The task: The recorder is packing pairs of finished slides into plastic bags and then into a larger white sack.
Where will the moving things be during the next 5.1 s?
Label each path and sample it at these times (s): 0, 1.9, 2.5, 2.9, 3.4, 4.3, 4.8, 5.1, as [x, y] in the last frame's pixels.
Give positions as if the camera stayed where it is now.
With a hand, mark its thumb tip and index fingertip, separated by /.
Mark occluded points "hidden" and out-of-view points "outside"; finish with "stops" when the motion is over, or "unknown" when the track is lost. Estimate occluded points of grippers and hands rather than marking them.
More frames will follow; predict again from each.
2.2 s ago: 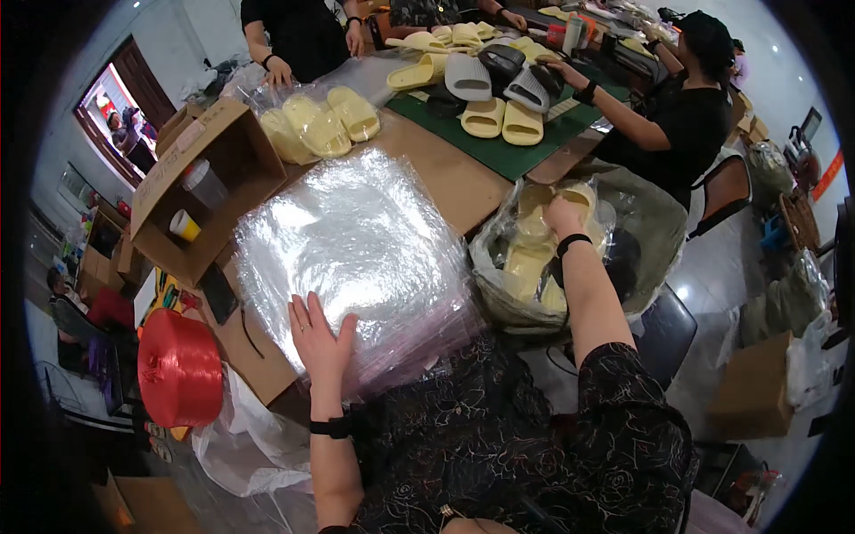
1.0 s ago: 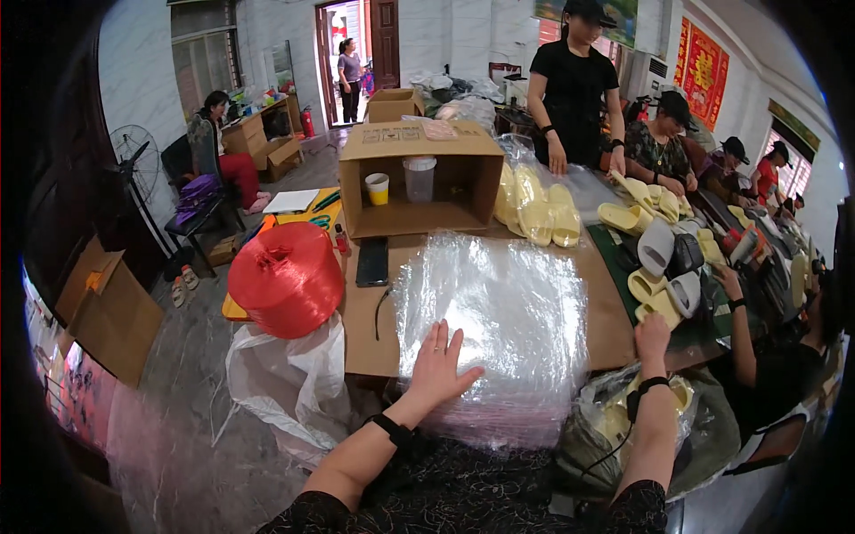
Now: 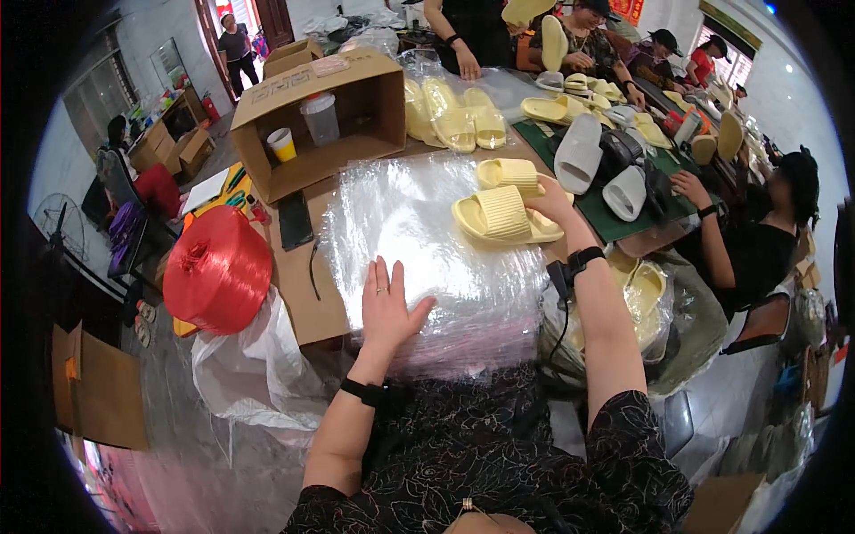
pair of yellow slides: [510, 203] [554, 276] [539, 280] [549, 285] [477, 322] [430, 234] stops
left hand: [428, 299]/[395, 263] [431, 285]/[396, 253] [431, 307]/[424, 277] [412, 276]/[413, 267] [420, 266]/[426, 253] [445, 317]/[460, 285] [377, 336]/[378, 305] [349, 304]/[363, 316]
right hand: [521, 197]/[529, 179] [571, 283]/[572, 295] [554, 290]/[556, 297] [562, 296]/[561, 287] [505, 338]/[502, 320] [425, 235]/[436, 239] [459, 311]/[457, 292] [546, 284]/[537, 283]

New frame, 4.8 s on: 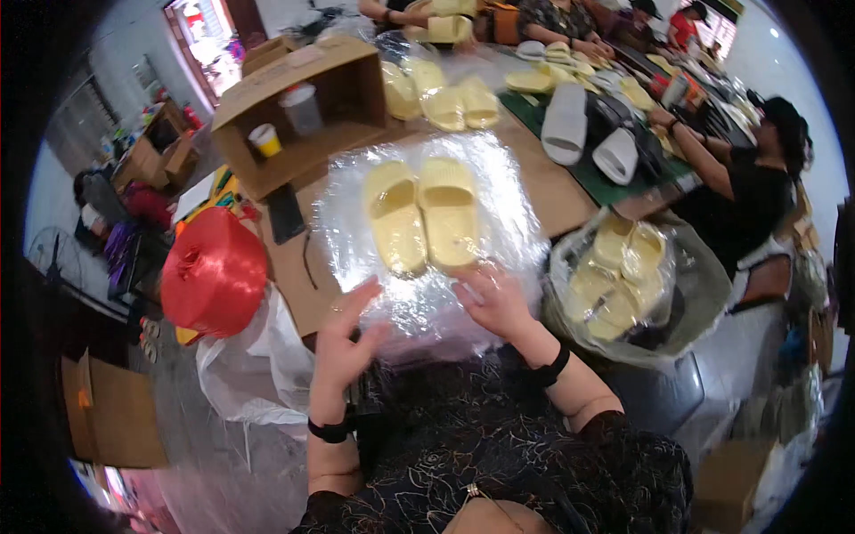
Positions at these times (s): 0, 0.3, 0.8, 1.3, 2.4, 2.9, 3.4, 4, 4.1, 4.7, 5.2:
pair of yellow slides: [422, 214] [422, 214] [418, 217] [420, 215] [425, 210] [425, 210] [425, 210] [432, 200] [428, 202] [262, 325] [250, 446]
clear plastic bag: [427, 238] [435, 236] [429, 234] [423, 224] [426, 234] [421, 229] [419, 226] [435, 216] [431, 217] [275, 337] [258, 452]
left hand: [377, 319]/[375, 287] [346, 290]/[362, 300] [371, 297]/[376, 294] [355, 287]/[365, 281] [415, 308]/[382, 265] [379, 337]/[364, 306] [381, 278]/[369, 264] [430, 189]/[425, 190] [426, 189]/[422, 189] [252, 321]/[252, 319] [249, 442]/[252, 450]
right hand: [459, 286]/[455, 266] [546, 251]/[537, 251] [503, 232]/[499, 242] [512, 222]/[506, 223] [461, 272]/[477, 226] [457, 256]/[469, 223] [489, 205]/[496, 189] [482, 227]/[483, 214] [481, 230]/[482, 215] [489, 225]/[488, 215] [334, 389]/[318, 366]

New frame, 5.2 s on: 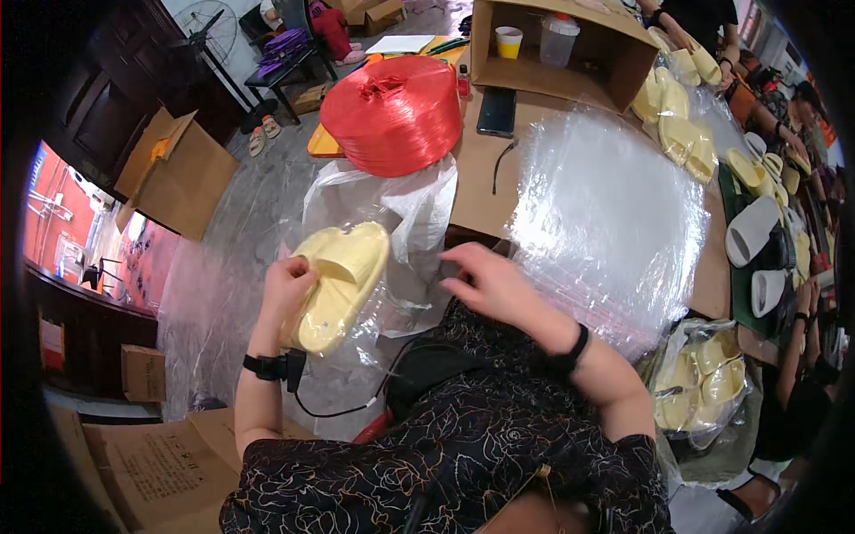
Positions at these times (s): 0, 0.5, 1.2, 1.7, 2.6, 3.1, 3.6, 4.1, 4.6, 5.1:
pair of yellow slides: [337, 280] [375, 270] [421, 271] [421, 271] hidden hidden hidden hidden hidden hidden
pair of light grey slides: [759, 259] [759, 259] [759, 259] [759, 259] [762, 260] [753, 259] [727, 254] [724, 272] [697, 221] [607, 212]
clear plastic bag: [341, 291] [375, 278] [420, 273] [420, 273] hidden hidden hidden hidden hidden hidden
white woven sack: [387, 234] [382, 227] [409, 254] [392, 255] [407, 243] stops
left hand: [316, 272]/[312, 280] [357, 264]/[351, 266] [350, 266]/[345, 255] [327, 274]/[320, 260] [578, 259]/[598, 227] [587, 254]/[596, 222] [584, 257]/[593, 223] [592, 257]/[599, 225] [591, 254]/[596, 222] [585, 255]/[592, 231]
right hand: [449, 286]/[449, 257] [416, 306]/[418, 309] [498, 284]/[486, 278] [488, 309]/[481, 299] [742, 260]/[756, 264] [723, 273]/[730, 269] [741, 251]/[747, 237] [730, 266]/[733, 262] [717, 219]/[722, 218] [604, 209]/[620, 222]

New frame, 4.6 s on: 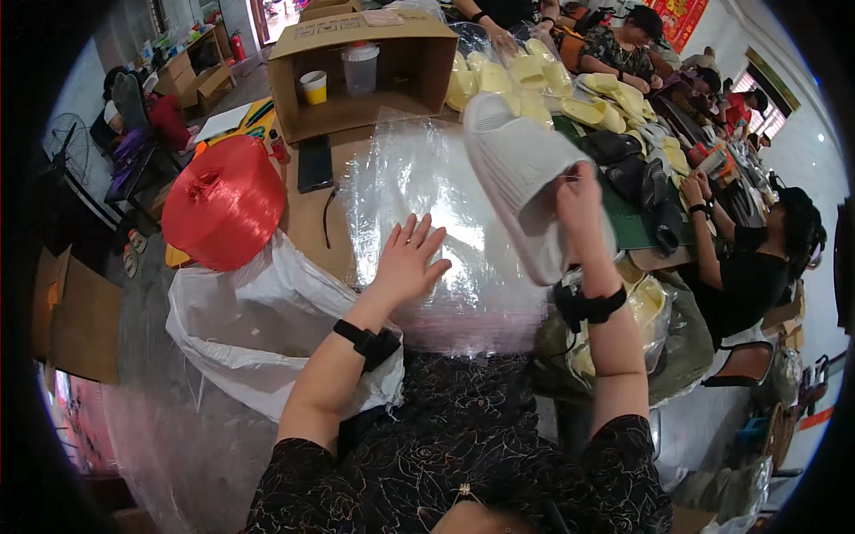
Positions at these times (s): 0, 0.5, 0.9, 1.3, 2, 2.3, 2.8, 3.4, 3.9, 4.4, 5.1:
pair of light grey slides: [537, 187] [444, 218] [501, 207] [581, 261] [575, 274] [568, 273] [493, 293] [520, 286] [522, 292] [525, 289] [479, 253]
clear plastic bag: [448, 230] [448, 230] [448, 230] [448, 230] [452, 223] [452, 224] [455, 222] [456, 224] [451, 227] [455, 227] [468, 235]
left hand: [446, 262]/[440, 230] [440, 265]/[440, 240] [450, 263]/[442, 229] [461, 260]/[441, 212] [453, 279]/[452, 236] [453, 265]/[454, 242] [442, 237]/[449, 229] [437, 220]/[446, 207] [451, 229]/[458, 209] [470, 265]/[488, 243] [489, 295]/[516, 271]
right hand: [559, 174]/[565, 171] [442, 214]/[465, 219] [502, 198]/[516, 212] [588, 264]/[580, 277] [588, 285]/[580, 292] [582, 290]/[574, 295] [504, 315]/[516, 311] [528, 305]/[542, 310] [525, 310]/[539, 316] [518, 299]/[531, 310] [487, 271]/[489, 263]

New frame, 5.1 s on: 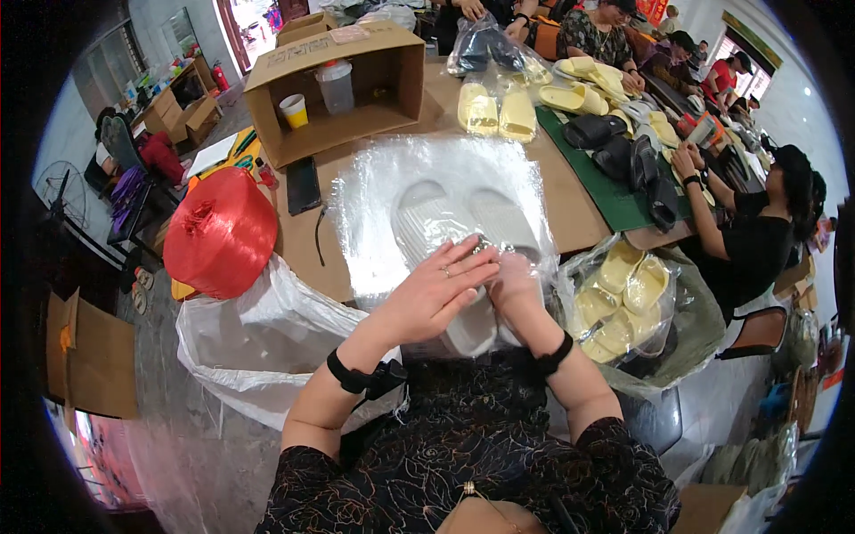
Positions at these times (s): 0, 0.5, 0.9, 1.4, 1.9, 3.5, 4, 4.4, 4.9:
pair of light grey slides: [466, 254] [439, 203] [440, 210] [440, 212] [443, 206] [432, 212] [402, 190] [258, 298] [286, 375]
clear plastic bag: [448, 238] [439, 225] [440, 232] [440, 227] [441, 217] [433, 228] [402, 208] [261, 311] [284, 384]
white woven sack: [270, 347] [270, 347] [270, 347] [270, 347] [270, 347] [270, 347] [270, 347] [270, 347] [281, 364]
left hand: [473, 293]/[496, 266] [412, 297]/[428, 283] [348, 249]/[351, 262] [381, 283]/[370, 288] [360, 263]/[368, 261] [440, 206]/[424, 206] [381, 195]/[369, 192] [236, 312]/[226, 315] [256, 392]/[249, 388]
right hand: [477, 269]/[478, 262] [430, 198]/[449, 189] [502, 335]/[500, 340] [514, 270]/[514, 266] [537, 238]/[527, 235] [456, 295]/[451, 276] [467, 288]/[488, 238] [416, 324]/[410, 291] [369, 424]/[356, 420]

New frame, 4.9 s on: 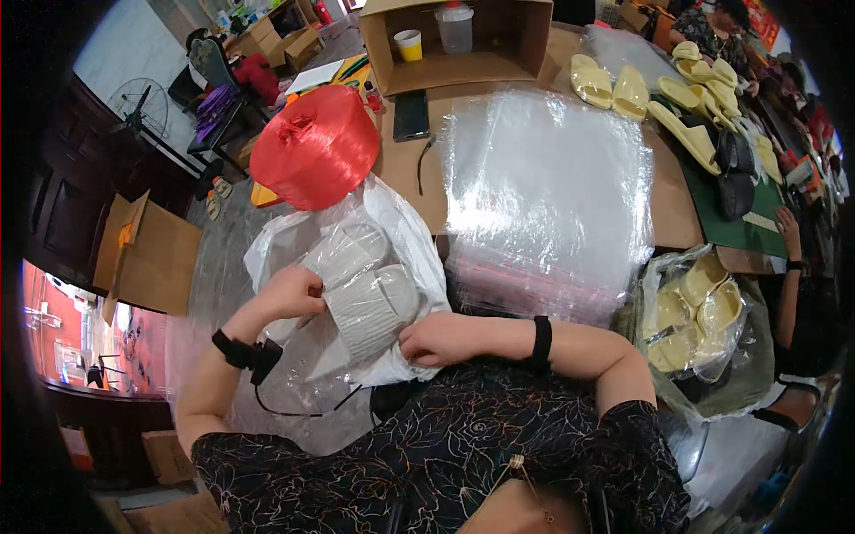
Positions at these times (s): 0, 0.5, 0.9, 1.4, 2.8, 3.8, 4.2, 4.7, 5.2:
pair of light grey slides: [358, 291] [331, 342] [371, 298] hidden hidden hidden hidden hidden hidden
pair of black slides: [735, 175] [735, 175] [735, 175] [735, 175] [643, 174] [636, 156] [593, 169] [613, 194] [672, 267]
clear plastic bag: [354, 300] [327, 353] [367, 304] hidden hidden hidden hidden hidden hidden
left hand: [318, 303]/[311, 298] [309, 328]/[302, 326] [340, 258]/[324, 260] [509, 202]/[514, 165] [543, 214]/[543, 182] [545, 214]/[545, 181] [541, 205]/[533, 174] [544, 203]/[534, 170] [534, 256]/[551, 205]
right hand: [424, 363]/[411, 356] [418, 364]/[404, 359] [431, 335]/[420, 328] [607, 175]/[611, 158] [592, 136]/[601, 126] [654, 153]/[659, 145] [610, 150]/[623, 155] [620, 181]/[628, 189] [688, 273]/[685, 271]

